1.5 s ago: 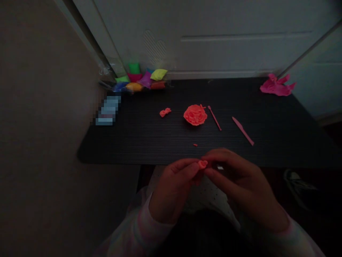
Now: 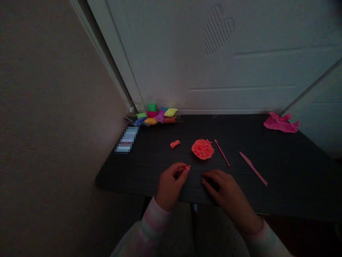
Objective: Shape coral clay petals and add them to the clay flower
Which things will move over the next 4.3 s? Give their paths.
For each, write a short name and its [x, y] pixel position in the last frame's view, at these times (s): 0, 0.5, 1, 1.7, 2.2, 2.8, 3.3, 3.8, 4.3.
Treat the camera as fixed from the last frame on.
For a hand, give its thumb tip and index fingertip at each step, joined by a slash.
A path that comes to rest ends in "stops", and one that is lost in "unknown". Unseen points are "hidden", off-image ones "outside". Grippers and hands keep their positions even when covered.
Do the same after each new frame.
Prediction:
small coral clay lump: [188, 167] [185, 163] stops
left hand: [189, 171]/[187, 168] [183, 164]/[185, 164] [181, 163]/[183, 163] [176, 163]/[179, 163] [179, 161]/[180, 162] [179, 162]/[182, 164] [178, 169]/[181, 172] stops
right hand: [204, 183]/[201, 178] [204, 180]/[202, 180] [205, 184]/[200, 179] [206, 188]/[199, 176] [201, 189]/[199, 174] [202, 191]/[201, 173] [201, 192]/[197, 176] [202, 192]/[200, 174] [200, 194]/[196, 178]

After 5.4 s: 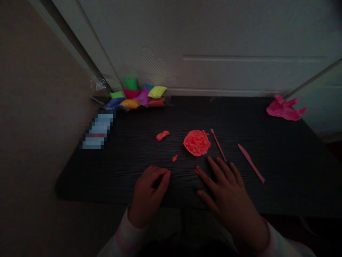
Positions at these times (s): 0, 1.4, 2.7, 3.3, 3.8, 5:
thin coral clay strip: [196, 171] [196, 169] [197, 170] [201, 168] [204, 166] [198, 171]
right hand: [197, 196]/[193, 173] [196, 192]/[192, 169] [197, 192]/[194, 170] [200, 189]/[199, 166] [201, 188]/[200, 166] [198, 194]/[194, 169]

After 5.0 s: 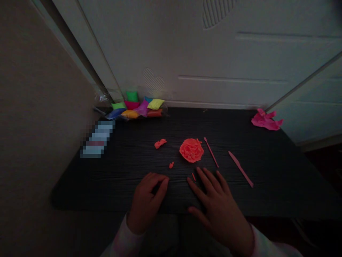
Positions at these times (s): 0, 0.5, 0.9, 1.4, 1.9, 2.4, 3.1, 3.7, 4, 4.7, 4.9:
thin coral clay strip: [193, 176] [194, 176] [194, 175] [192, 177] [190, 179] [189, 181] [194, 174] [194, 175] [193, 178] [188, 187] [187, 185]
left hand: [167, 180]/[170, 183] [167, 180]/[170, 183] [167, 180]/[170, 183] [167, 180]/[170, 183] [167, 180]/[171, 183] [167, 181]/[170, 184] [167, 181]/[170, 183] [167, 181]/[170, 183] [167, 180]/[170, 181] [185, 190]/[188, 186] [184, 187]/[186, 185]
right hand: [194, 199]/[190, 175] [192, 197]/[189, 175] [195, 198]/[192, 175] [194, 199]/[190, 177] [193, 199]/[189, 176] [191, 201]/[187, 177] [197, 194]/[194, 172] [196, 180]/[197, 176] [198, 182]/[196, 179] [193, 193]/[190, 189] [197, 189]/[193, 179]

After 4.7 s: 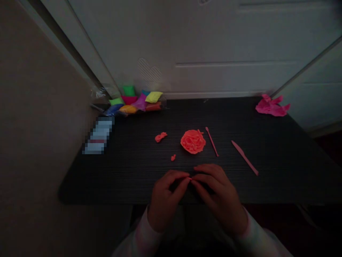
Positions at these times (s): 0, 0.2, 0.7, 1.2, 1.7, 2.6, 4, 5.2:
small coral clay lump: [173, 158] [173, 158] [173, 158] [174, 158] [203, 187] outside [228, 235] [229, 234]
thin coral clay strip: [190, 178] [189, 176] [190, 177] [200, 168] stops
left hand: [187, 181]/[190, 178] [186, 179]/[188, 176] [186, 180]/[188, 177] [175, 162]/[172, 158] [200, 192]/[204, 184] outside [236, 243]/[229, 230] [234, 237]/[228, 230]
right hand: [196, 184]/[192, 180] [199, 179]/[195, 170] [192, 180]/[189, 177] [200, 170]/[199, 170] [223, 183]/[219, 176] outside [242, 247]/[238, 237] [240, 245]/[237, 242]

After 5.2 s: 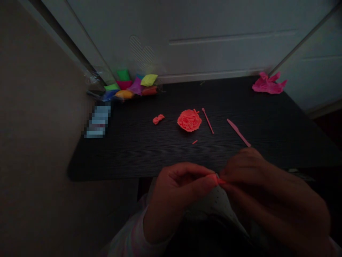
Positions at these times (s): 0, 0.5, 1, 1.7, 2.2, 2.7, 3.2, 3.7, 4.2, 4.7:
small coral clay lump: [215, 179] [214, 180] [209, 177] [185, 159] [170, 139] stops
tiny coral clay piece: hidden hidden hidden [217, 160] [199, 150] [200, 149] hidden hidden hidden [199, 150]
left hand: [219, 181]/[214, 176] [218, 182]/[213, 177] [212, 178]/[210, 173] [187, 161]/[186, 158] [170, 141]/[170, 139] stops
right hand: [224, 187]/[221, 183] [223, 187]/[218, 180] [218, 185]/[214, 175] [219, 164]/[216, 162] [200, 151]/[198, 151] [205, 157]/[199, 146] [204, 165]/[199, 150] [204, 168]/[199, 152] [203, 167]/[198, 151] [206, 164]/[200, 147]

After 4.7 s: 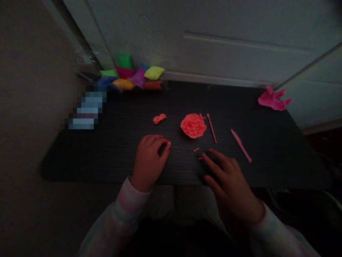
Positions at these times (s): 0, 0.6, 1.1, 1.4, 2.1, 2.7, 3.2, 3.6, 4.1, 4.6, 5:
small coral clay lump: [169, 143] [169, 143] [170, 143] [170, 143] [170, 143] [169, 143] [170, 143] [171, 143] [203, 181] [210, 190] [207, 172]
tiny coral clay piece: [200, 158] [200, 158] [201, 159] [201, 159] [201, 159] [202, 159] [202, 158] [202, 158] [220, 177] [221, 182] [209, 165]
left hand: [169, 145]/[169, 142] [170, 145]/[168, 142] [170, 145]/[168, 142] [170, 146]/[168, 142] [170, 146]/[169, 142] [170, 146]/[169, 142] [170, 146]/[169, 142] [170, 146]/[171, 141] [201, 183]/[202, 178] [209, 195]/[217, 187] [207, 177]/[214, 166]
right hand: [206, 176]/[201, 156] [199, 161]/[204, 160] [201, 162]/[202, 157] [201, 162]/[203, 158] [201, 162]/[203, 158] [202, 161]/[203, 159] [202, 162]/[203, 160] [206, 163]/[202, 155] [221, 182]/[219, 177] [221, 187]/[222, 186] [210, 169]/[209, 165]

